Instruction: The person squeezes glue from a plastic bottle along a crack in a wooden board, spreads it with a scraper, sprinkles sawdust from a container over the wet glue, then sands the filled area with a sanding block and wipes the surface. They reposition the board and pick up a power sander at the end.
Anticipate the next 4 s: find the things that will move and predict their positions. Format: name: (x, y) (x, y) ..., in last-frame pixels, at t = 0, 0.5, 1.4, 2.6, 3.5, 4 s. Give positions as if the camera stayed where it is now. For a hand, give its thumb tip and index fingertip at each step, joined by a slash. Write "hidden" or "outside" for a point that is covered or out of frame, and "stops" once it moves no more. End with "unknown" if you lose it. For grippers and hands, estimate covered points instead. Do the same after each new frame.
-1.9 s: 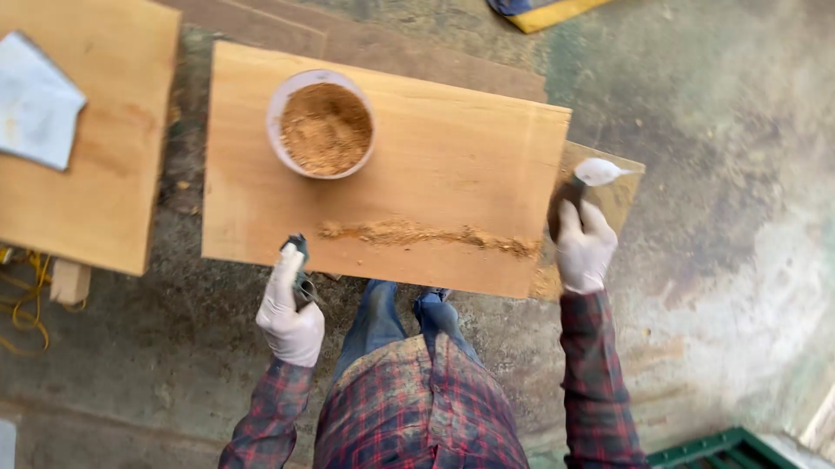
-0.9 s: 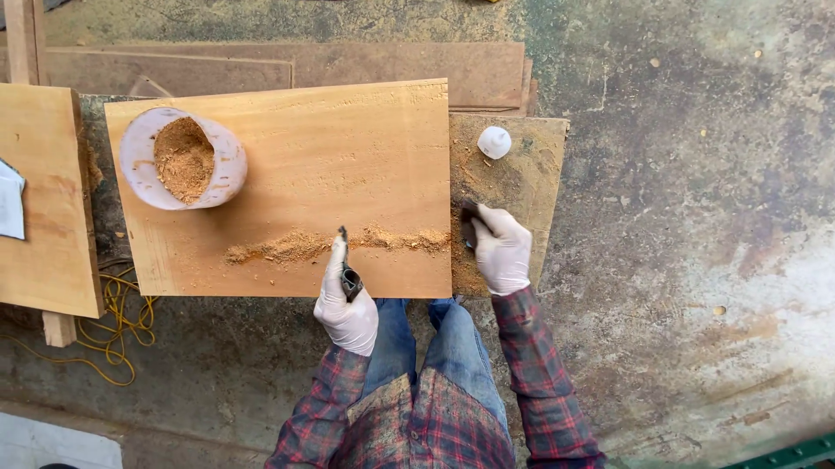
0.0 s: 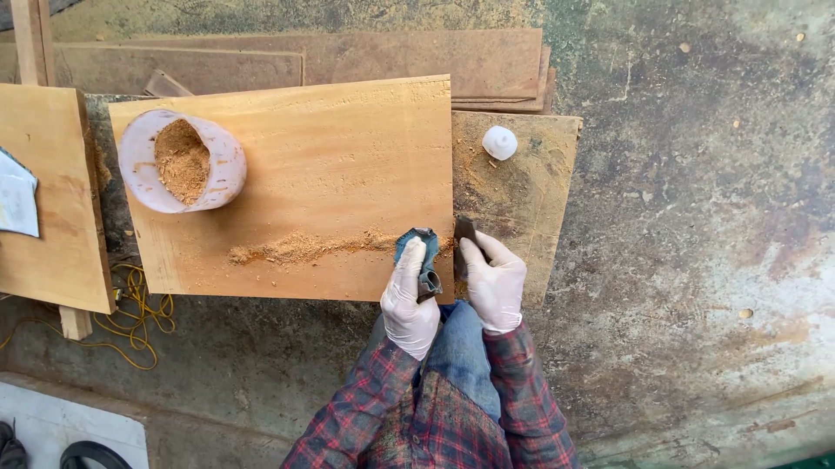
round blue sandpaper pad: (421, 258) (444, 254) (399, 239) (420, 266) (446, 255) (436, 265)
dark folded sandpaper piece: (463, 242) (471, 234) (474, 244) (465, 249) (474, 227) (467, 235)
left hand: (417, 273)/(415, 242) (447, 281)/(438, 240) (395, 253)/(394, 230) (421, 284)/(430, 271) (441, 283)/(459, 254) (436, 285)/(447, 266)

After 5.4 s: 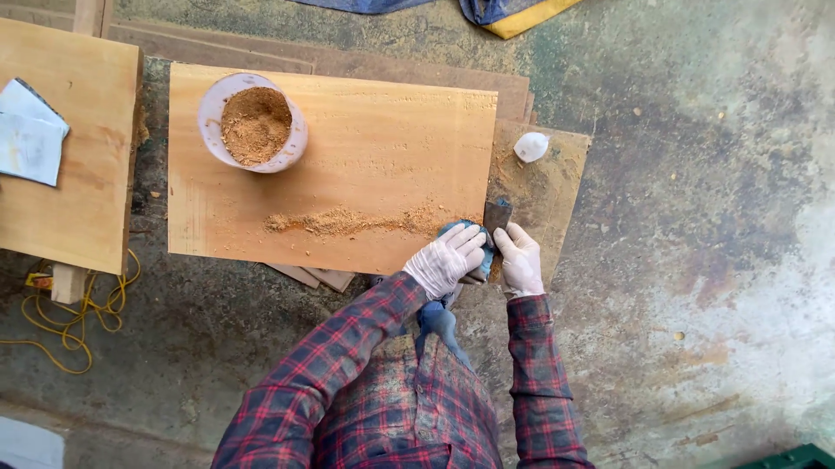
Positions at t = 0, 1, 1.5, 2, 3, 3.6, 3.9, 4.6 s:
round blue sandpaper pad: (467, 249) (427, 216) (450, 241) (461, 252) (457, 254) (446, 232) (468, 240) (429, 254)
left hand: (476, 277)/(477, 254) (434, 234)/(436, 222) (448, 266)/(455, 249) (464, 272)/(469, 253) (461, 275)/(468, 264) (450, 256)/(454, 239) (477, 268)/(479, 251) (432, 283)/(450, 253)

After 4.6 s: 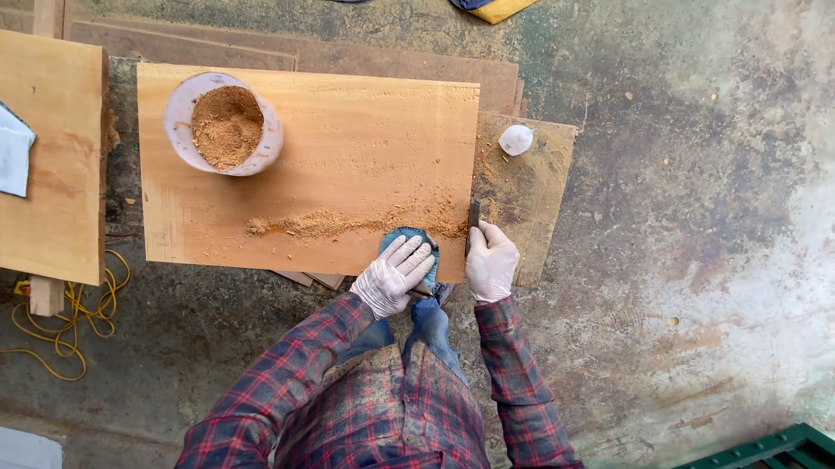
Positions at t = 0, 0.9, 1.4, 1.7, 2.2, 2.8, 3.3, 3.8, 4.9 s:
round blue sandpaper pad: (411, 258) (398, 262) (400, 261) (400, 259) (304, 270) (210, 249) stops
dark folded sandpaper piece: (474, 221) (479, 224) (488, 206) (480, 220) (384, 213) (335, 208) (238, 224) (301, 219) (265, 229)
left hand: (415, 287)/(432, 257) (407, 283)/(418, 260) (410, 287)/(421, 262) (407, 282)/(419, 258) (320, 289)/(322, 261) (232, 274)/(219, 236) (232, 277)/(222, 237) (231, 276)/(220, 234) (225, 269)/(219, 232)
right hand: (477, 227)/(477, 221) (482, 228)/(479, 222) (491, 206)/(489, 201) (480, 222)/(480, 217) (404, 243)/(392, 218) (343, 226)/(335, 216) (262, 240)/(244, 224) (308, 235)/(296, 217) (281, 246)/(267, 225)

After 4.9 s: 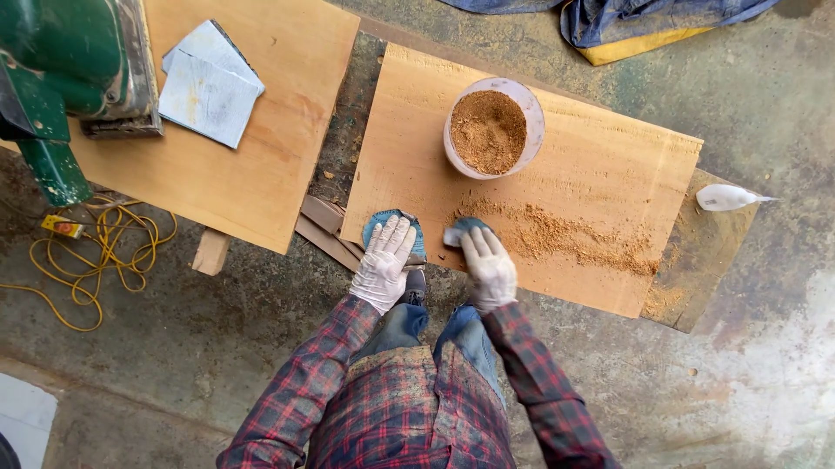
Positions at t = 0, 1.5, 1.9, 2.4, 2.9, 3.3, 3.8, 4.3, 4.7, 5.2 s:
round blue sandpaper pad: (395, 236) (399, 223) (402, 224) (418, 213) (417, 212) (415, 214) (421, 211) (401, 209) (393, 211) (444, 234)
dark folded sandpaper piece: (465, 232) (474, 220) (468, 228) (563, 210) (544, 250) (521, 248) (502, 226) (515, 229) (529, 230) (547, 254)
left hand: (401, 262)/(411, 225) (420, 252)/(415, 213) (419, 254)/(417, 212) (436, 242)/(434, 201) (439, 240)/(433, 198) (436, 240)/(431, 198) (438, 238)/(435, 198) (425, 232)/(414, 193) (424, 225)/(410, 195) (470, 255)/(460, 218)
right hand: (476, 252)/(470, 229) (494, 244)/(484, 226) (478, 247)/(469, 226) (572, 227)/(555, 211) (542, 274)/(541, 252) (523, 266)/(517, 246) (514, 242)/(497, 227) (523, 241)/(505, 232) (536, 249)/(521, 233) (552, 272)/(548, 256)

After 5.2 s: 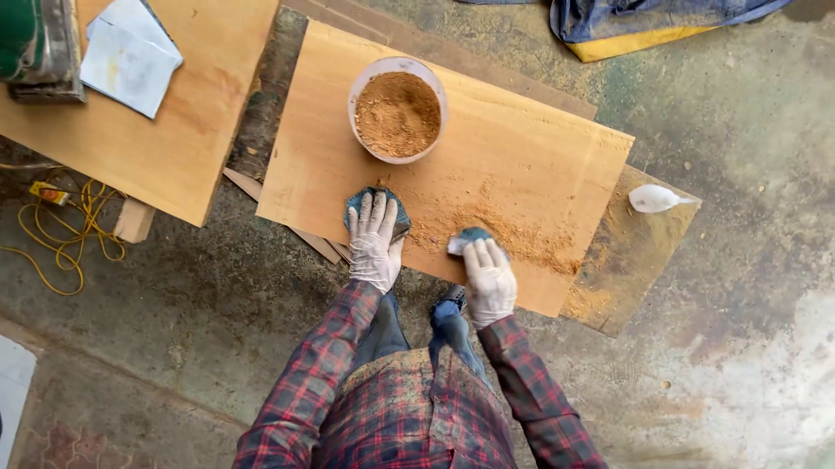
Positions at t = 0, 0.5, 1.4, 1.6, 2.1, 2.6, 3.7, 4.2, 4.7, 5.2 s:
round blue sandpaper pad: (377, 215) (378, 215) (411, 216) (408, 216) (408, 214) (409, 214) (531, 263) (562, 267) (560, 272) (521, 254)
dark folded sandpaper piece: (470, 241) (453, 233) (502, 250) (507, 232) (571, 194) (518, 248) (570, 271) (575, 253) (573, 252) (569, 268)
left hand: (405, 238)/(392, 200) (406, 233)/(392, 197) (443, 230)/(419, 195) (441, 230)/(419, 196) (440, 227)/(419, 193) (439, 229)/(419, 194) (544, 280)/(542, 253) (566, 293)/(582, 267) (564, 298)/(579, 274) (524, 274)/(533, 250)
right hand: (475, 260)/(470, 243) (459, 254)/(452, 234) (501, 268)/(496, 248) (505, 257)/(498, 239) (574, 217)/(554, 201) (523, 268)/(515, 249) (577, 268)/(574, 259) stops

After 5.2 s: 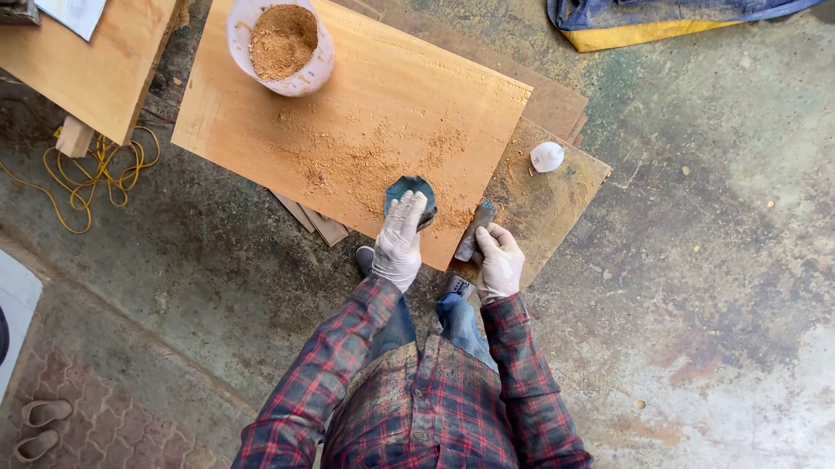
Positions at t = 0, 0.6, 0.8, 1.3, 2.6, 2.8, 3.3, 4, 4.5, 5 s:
round blue sandpaper pad: (410, 202) (423, 209) (424, 211) (365, 217) (333, 235) (412, 276) (283, 194) (195, 57) (278, 235) (415, 264)
dark folded sandpaper piece: (475, 231) (476, 229) (479, 224) (460, 215) (498, 241) (500, 247) (518, 242) (536, 272) (516, 259) (577, 295)
plastic container of sawdust: (280, 43) (280, 43) (280, 43) (280, 43) (280, 43) (280, 43) (280, 43) (191, 1) (133, 37) (133, 37)
left hand: (415, 225)/(419, 198) (433, 239)/(444, 211) (435, 240)/(446, 212) (373, 236)/(365, 216) (334, 244)/(319, 230) (392, 249)/(399, 249) (312, 181)/(267, 166) (172, 56)/(173, 49) (297, 227)/(306, 235) (405, 239)/(404, 243)
right hand: (483, 229)/(482, 223) (476, 233)/(483, 222) (472, 232)/(477, 221) (479, 241)/(455, 222) (495, 247)/(498, 237) (503, 251)/(508, 241) (524, 245)/(526, 234) (532, 270)/(538, 259) (528, 262)/(529, 255) (589, 298)/(587, 291)

